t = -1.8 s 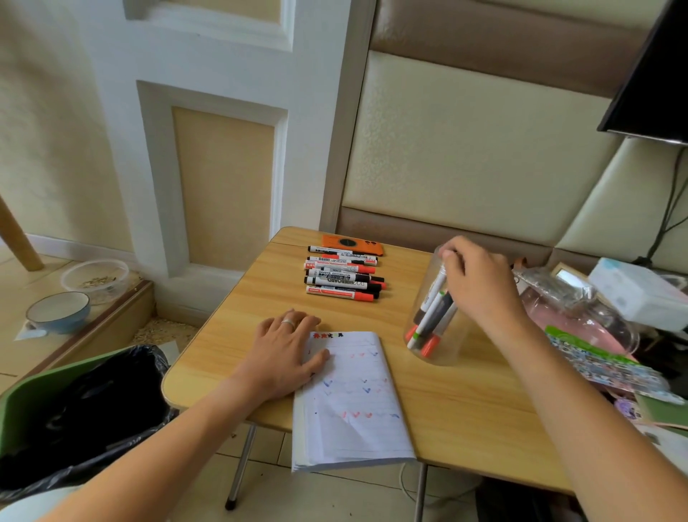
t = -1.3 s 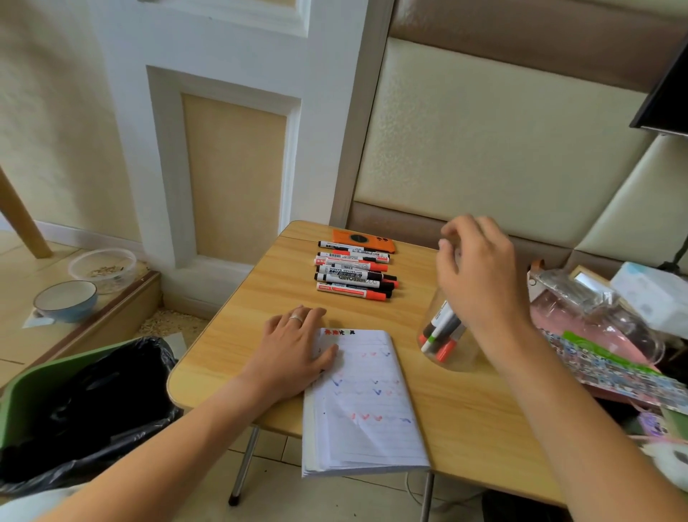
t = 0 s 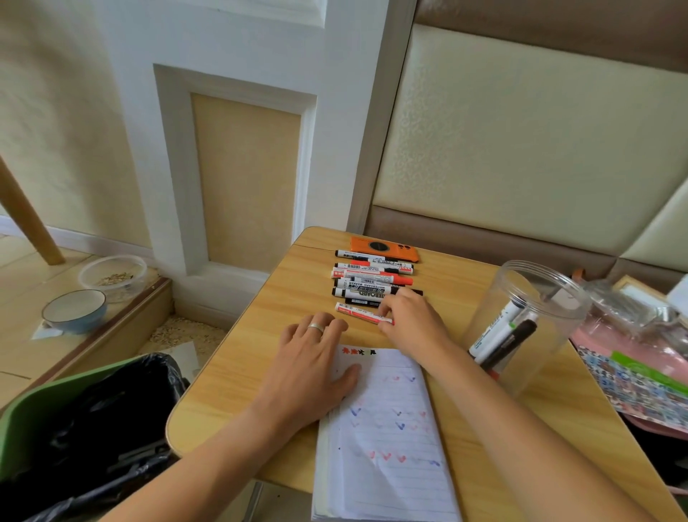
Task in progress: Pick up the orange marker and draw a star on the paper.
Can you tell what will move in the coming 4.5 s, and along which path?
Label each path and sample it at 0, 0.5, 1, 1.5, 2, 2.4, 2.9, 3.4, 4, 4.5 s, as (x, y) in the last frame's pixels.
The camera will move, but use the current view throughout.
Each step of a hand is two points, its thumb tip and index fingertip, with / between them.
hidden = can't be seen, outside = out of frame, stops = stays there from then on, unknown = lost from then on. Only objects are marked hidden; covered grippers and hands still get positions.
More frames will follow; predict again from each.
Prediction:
orange marker: (365, 314) (396, 334) (385, 363) (374, 364) (373, 362) (379, 360) (374, 370) (387, 359) (405, 321) (426, 328)
orange marker cap: hidden (366, 360) (363, 356) (360, 359) (358, 355) (356, 349) (334, 325) (350, 335) (344, 335) (344, 335)
left hand: (360, 362)/(348, 331) (365, 371)/(356, 359) (360, 356)/(358, 352) (362, 348)/(351, 362) (355, 346)/(348, 358) (356, 339)/(350, 352) (344, 323)/(343, 319) (345, 323)/(338, 313) (365, 394)/(359, 353) (362, 396)/(382, 370)
right hand: (380, 317)/(379, 310) (386, 344)/(386, 340) (390, 366)/(396, 367) (363, 368)/(369, 363) (357, 363)/(359, 354) (360, 359)/(385, 368) (363, 372)/(381, 372) (376, 362)/(389, 369) (406, 340)/(395, 317) (403, 331)/(397, 337)

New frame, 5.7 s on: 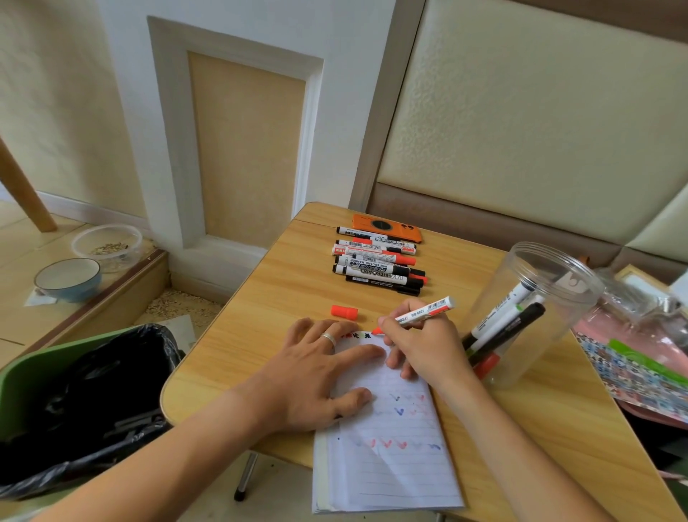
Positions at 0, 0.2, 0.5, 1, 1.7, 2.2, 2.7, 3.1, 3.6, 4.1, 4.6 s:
orange marker: (416, 315) (415, 315) (418, 315) (418, 317) (419, 316) (428, 313) (405, 328) (409, 325) (396, 329) (378, 327) (365, 336)
orange marker cap: (344, 312) (344, 312) (344, 312) (344, 312) (344, 312) (344, 312) (348, 310) (347, 313) (353, 323) (339, 318) (337, 332)
left hand: (370, 386)/(382, 346) (370, 386)/(381, 345) (370, 387)/(381, 345) (370, 386)/(380, 344) (370, 387)/(382, 345) (372, 388)/(376, 346) (341, 311)/(348, 292) (340, 313)/(349, 308) (349, 323)/(356, 316) (333, 320)/(347, 312) (376, 351)/(379, 329)
right hand: (382, 317)/(389, 326) (381, 319)/(389, 327) (385, 319)/(391, 326) (385, 323)/(391, 329) (386, 318)/(392, 326) (394, 308)/(398, 316) (375, 321)/(377, 329) (376, 314)/(380, 319) (382, 315)/(374, 320) (405, 304)/(401, 315) (384, 315)/(380, 334)

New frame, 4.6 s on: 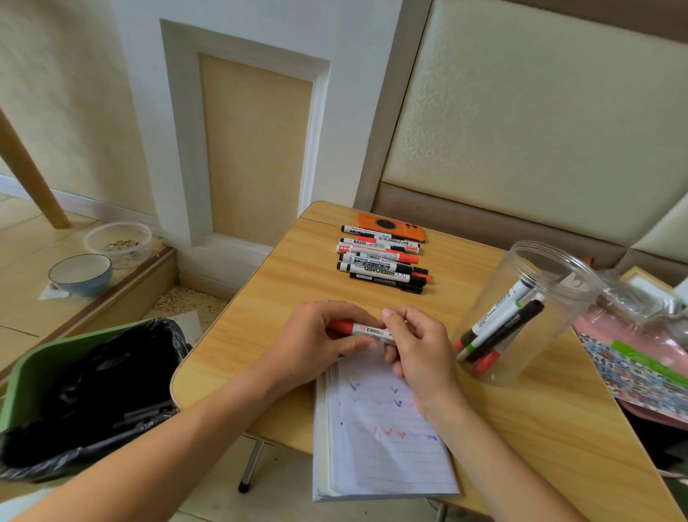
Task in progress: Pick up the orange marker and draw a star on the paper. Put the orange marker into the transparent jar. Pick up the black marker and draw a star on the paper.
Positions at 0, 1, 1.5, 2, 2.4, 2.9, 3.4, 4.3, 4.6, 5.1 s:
orange marker: (368, 332) (366, 324) (540, 232) (523, 286) (504, 310) stops
orange marker cap: (341, 326) (336, 318) (478, 259) (485, 311) (464, 332) stops
black-and-white whiteboard marker: (381, 273) (381, 273) (381, 273) (381, 273) (381, 273) (381, 273) (375, 275) (381, 286) (404, 286) (387, 331)
black marker cap: (417, 281) (417, 281) (417, 281) (417, 281) (417, 281) hidden hidden hidden (369, 318) (354, 328)
left hand: (378, 345)/(381, 324) (375, 336)/(370, 313) (357, 344)/(356, 299) (359, 342)/(359, 301) (360, 341)/(359, 299) (358, 341)/(360, 301) (359, 341)/(361, 298) (361, 351)/(372, 322) (371, 341)/(365, 323) (353, 336)/(348, 339)
right hand: (387, 311)/(382, 329) (394, 311)/(386, 315) (575, 197)/(562, 192) (545, 243)/(530, 251) (504, 245)/(508, 291) (432, 252)/(422, 253) (405, 285)/(404, 268) (397, 297)/(398, 285) (382, 302)/(389, 291) (407, 319)/(407, 319)

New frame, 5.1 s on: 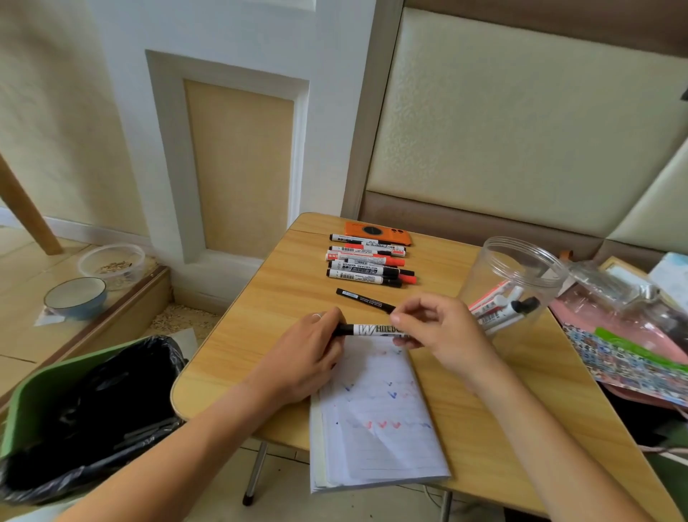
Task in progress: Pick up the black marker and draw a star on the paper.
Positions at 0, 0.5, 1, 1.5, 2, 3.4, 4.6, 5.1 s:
black-and-white whiteboard marker: (374, 329) (356, 332) (351, 330) (368, 329) (370, 326) (415, 307) stops
black marker cap: (343, 329) (337, 323) (332, 318) (328, 313) (338, 312) stops
left hand: (343, 337)/(338, 340) (350, 324)/(342, 340) (344, 317)/(343, 329) (332, 316)/(338, 310) (345, 313)/(339, 293) (366, 376)/(374, 343) (364, 377)/(374, 338) (365, 376)/(374, 337)
right hand: (393, 317)/(393, 317) (351, 338)/(358, 332) (340, 334)/(349, 327) (359, 336)/(373, 330) (361, 335)/(374, 330) (378, 313)/(384, 316) (375, 313)/(379, 318) (374, 313)/(378, 317)

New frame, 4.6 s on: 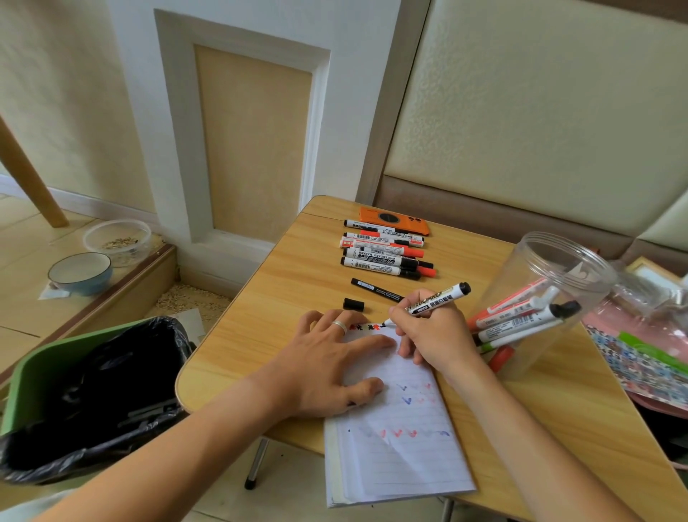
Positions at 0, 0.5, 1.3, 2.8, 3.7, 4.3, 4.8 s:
black-and-white whiteboard marker: (432, 302) (433, 302) (432, 301) (425, 318) (396, 314) (375, 324) (372, 325)
black marker cap: (354, 305) (354, 305) (354, 305) (356, 303) (348, 313) (329, 319) (327, 319)
left hand: (382, 376)/(393, 334) (382, 376)/(393, 334) (381, 377)/(392, 334) (350, 305)/(359, 297) (362, 315)/(371, 309) (371, 333)/(369, 314) (364, 323)/(354, 323)
right hand: (394, 307)/(398, 313) (393, 308)/(397, 312) (394, 308)/(399, 313) (393, 297)/(391, 309) (400, 298)/(401, 309) (376, 319)/(379, 325) (364, 331)/(372, 323)

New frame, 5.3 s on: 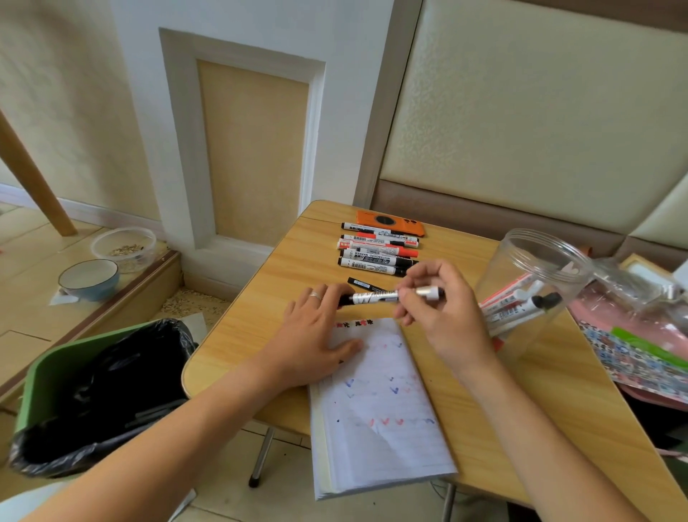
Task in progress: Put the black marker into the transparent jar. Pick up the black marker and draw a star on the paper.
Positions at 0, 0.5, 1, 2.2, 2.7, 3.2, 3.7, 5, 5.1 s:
black-and-white whiteboard marker: (389, 296) (545, 225) (542, 252) hidden (512, 306) stops
black marker cap: (345, 300) (489, 254) (496, 282) hidden hidden hidden hidden hidden hidden
slim all-black marker: (370, 287) (370, 287) (370, 287) (370, 287) (378, 298) (411, 296) (388, 324) (371, 328) (370, 327)
left hand: (365, 338)/(355, 293) (368, 329)/(351, 293) (373, 323)/(357, 297) (374, 341)/(365, 318) (375, 342)/(364, 314) (376, 333)/(369, 322) (363, 319)/(361, 321) (352, 316)/(359, 320) (351, 315)/(359, 321)
right hand: (403, 290)/(408, 280) (564, 199)/(575, 188) (571, 218)/(568, 216) (482, 224)/(478, 222) (400, 300)/(398, 292) (392, 307)/(391, 306) (412, 330)/(410, 327) (373, 329)/(373, 328) (371, 328)/(375, 328)

